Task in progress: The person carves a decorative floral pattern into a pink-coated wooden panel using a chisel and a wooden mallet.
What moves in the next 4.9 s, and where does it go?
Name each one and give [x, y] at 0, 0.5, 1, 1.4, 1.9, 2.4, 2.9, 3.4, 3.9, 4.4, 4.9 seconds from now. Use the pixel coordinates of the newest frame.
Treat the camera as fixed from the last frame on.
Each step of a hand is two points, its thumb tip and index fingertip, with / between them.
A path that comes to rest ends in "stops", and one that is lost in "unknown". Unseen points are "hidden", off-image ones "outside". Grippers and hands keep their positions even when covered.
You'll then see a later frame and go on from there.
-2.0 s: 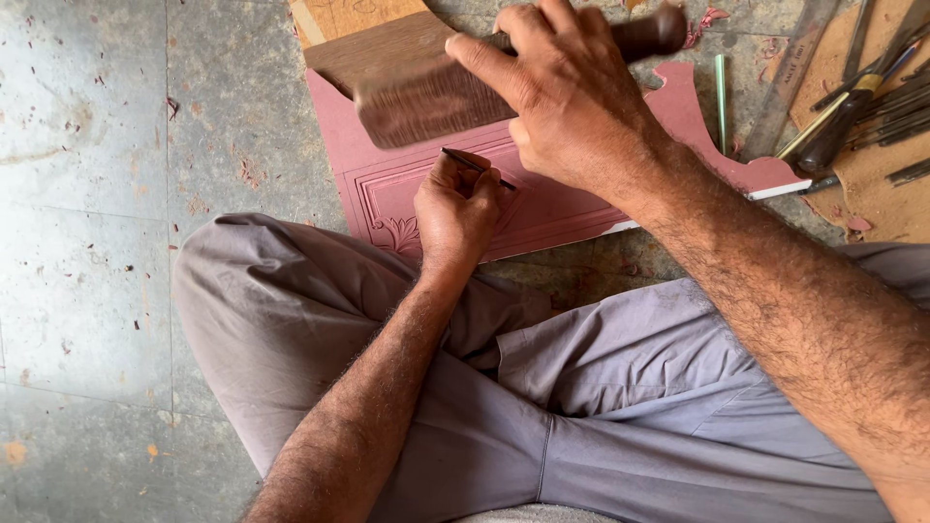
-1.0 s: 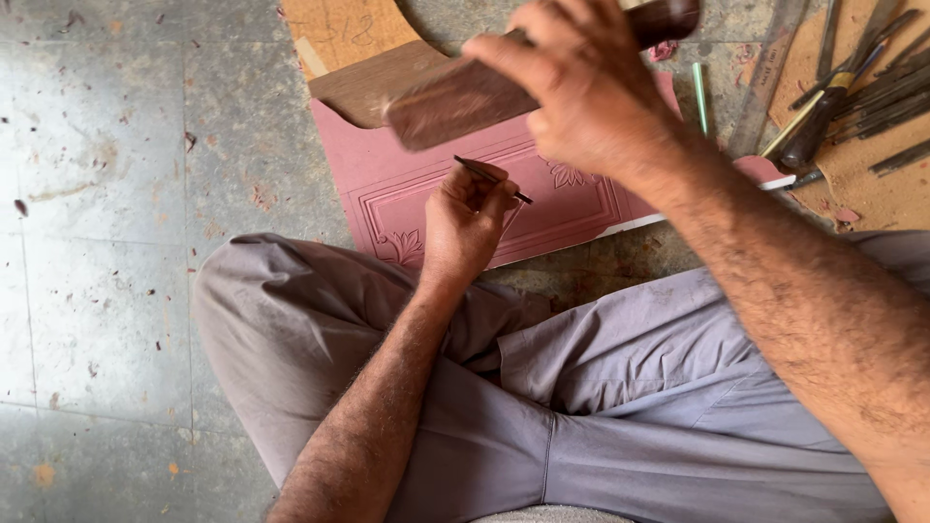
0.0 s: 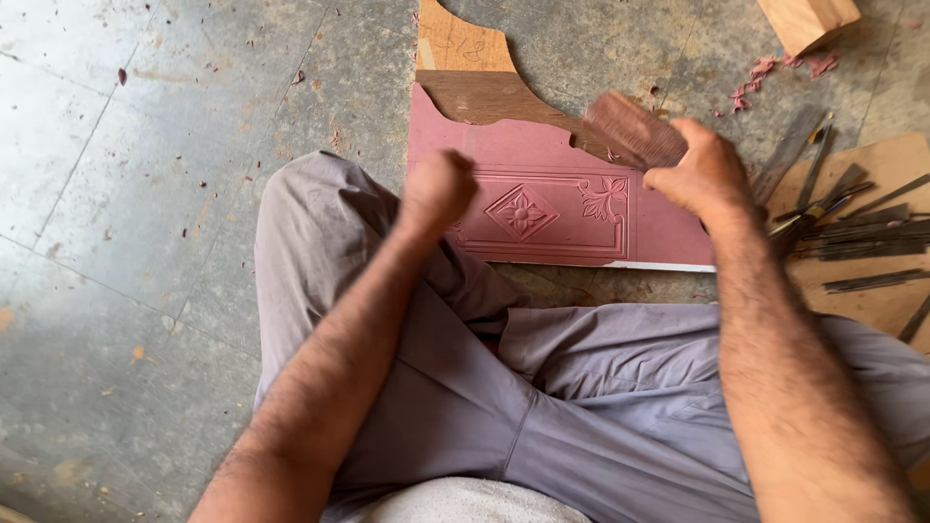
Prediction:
dark wooden mallet: [657, 153] [659, 166] [673, 171] [704, 166] [680, 168] [678, 150] [671, 170] [664, 173] [662, 175] [656, 173] [653, 172]
thin metal chisel: [462, 167] [430, 135] [436, 115] [523, 86] [596, 168] [596, 179] [600, 185] [595, 187] [592, 188] [589, 189] [580, 190]
left hand: [467, 169]/[464, 177] [436, 144]/[426, 152] [440, 119]/[440, 129] [508, 112]/[520, 115] [585, 176]/[601, 174] [582, 190]/[594, 188] [586, 190]/[593, 197] [581, 199]/[587, 203] [581, 202]/[578, 207] [575, 201]/[574, 207] [567, 205]/[566, 209]
right hand: [648, 186]/[667, 130] [641, 204]/[687, 158] [642, 195]/[704, 172] [690, 166]/[729, 162] [651, 193]/[688, 152] [648, 178]/[697, 120] [646, 196]/[691, 129] [645, 202]/[692, 137] [645, 203]/[694, 135] [633, 200]/[683, 132] [631, 204]/[676, 136]

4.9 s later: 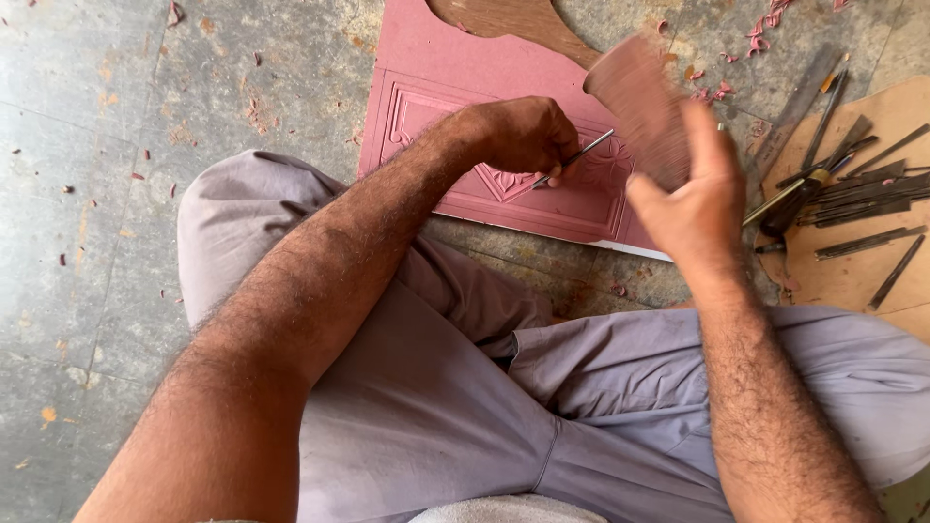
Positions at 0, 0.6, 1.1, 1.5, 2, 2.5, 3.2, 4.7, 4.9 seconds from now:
dark wooden mallet: [661, 141] [649, 154] [639, 155] [653, 143] [637, 152] [672, 125] [671, 129] [617, 105] [580, 49]
thin metal chisel: [574, 158] [563, 166] [559, 172] [555, 172] [514, 163] [585, 158] [577, 158] [426, 110] [443, 123]
left hand: [560, 177]/[558, 181] [549, 182]/[551, 184] [546, 189]/[547, 192] [539, 188]/[543, 192] [526, 169]/[530, 175] [565, 172]/[566, 173] [565, 178]/[563, 178] [441, 123]/[438, 111] [452, 138]/[448, 127]
right hand: [635, 177]/[690, 99] [632, 179]/[682, 103] [621, 187]/[667, 107] [618, 185]/[676, 108] [612, 190]/[666, 115] [636, 165]/[690, 92] [636, 167]/[692, 93] [607, 145]/[641, 59] [582, 85]/outside

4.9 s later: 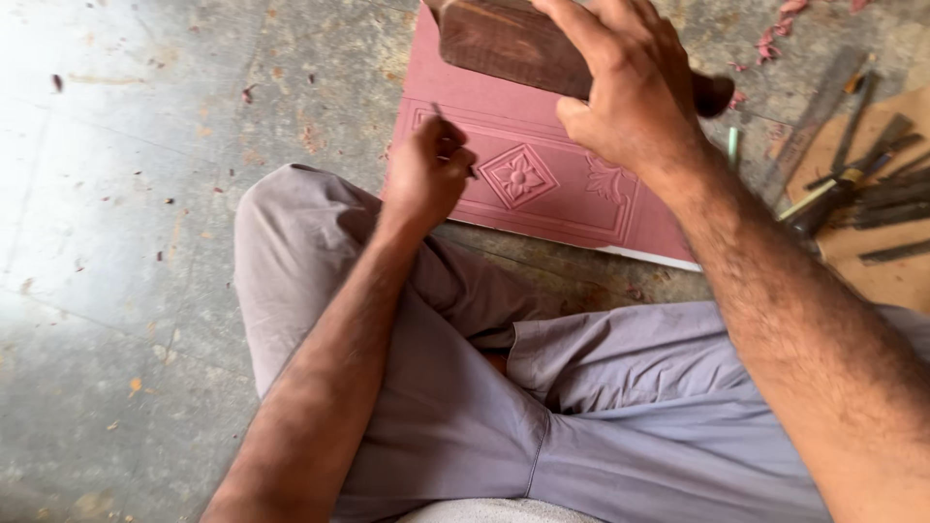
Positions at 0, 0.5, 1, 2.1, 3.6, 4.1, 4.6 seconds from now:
dark wooden mallet: [564, 58] [546, 53] [542, 47] [534, 58] [551, 63] [542, 63] [543, 62]
left hand: [464, 155]/[461, 145] [458, 134]/[456, 124] [469, 137]/[467, 130] [468, 137]/[468, 129] [471, 140]/[473, 135] [474, 143]/[473, 137] [479, 145]/[475, 141]
right hand: [575, 92]/[555, 4] [554, 89]/outside [547, 77]/[530, 7] [553, 83]/[525, 17] [553, 78]/[523, 23] [546, 76]/[519, 18] [544, 74]/[521, 16]

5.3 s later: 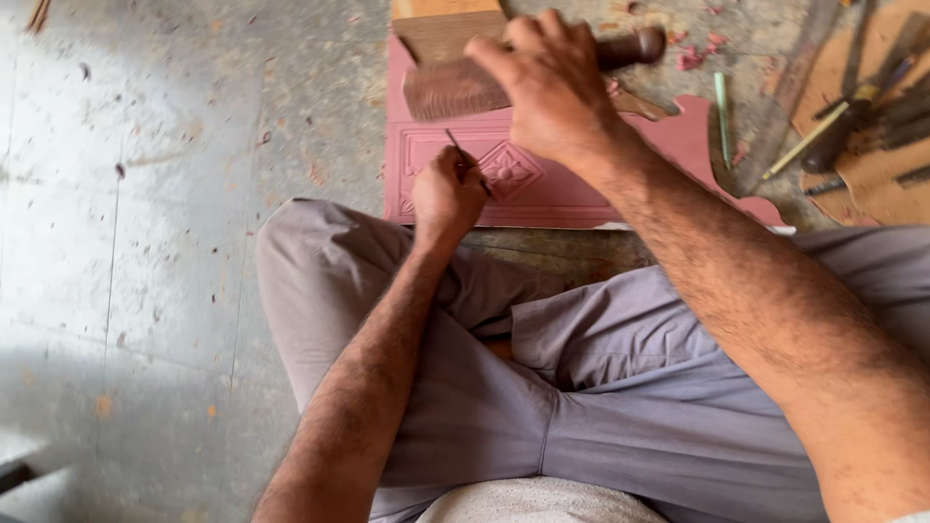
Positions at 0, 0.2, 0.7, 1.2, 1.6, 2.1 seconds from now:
dark wooden mallet: [516, 73] [520, 80] [515, 82] [519, 85] [525, 85] [601, 37]
thin metal chisel: [468, 161] [469, 165] [466, 165] [469, 167] [470, 163] [418, 89]
left hand: [475, 170]/[473, 166] [473, 173]/[472, 171] [474, 177]/[472, 174] [478, 178]/[474, 174] [478, 172]/[475, 172] [432, 100]/[433, 93]
right hand: [523, 85]/[475, 54] [527, 93]/[478, 58] [530, 105]/[472, 63] [533, 106]/[477, 61] [533, 106]/[478, 69] [593, 92]/outside

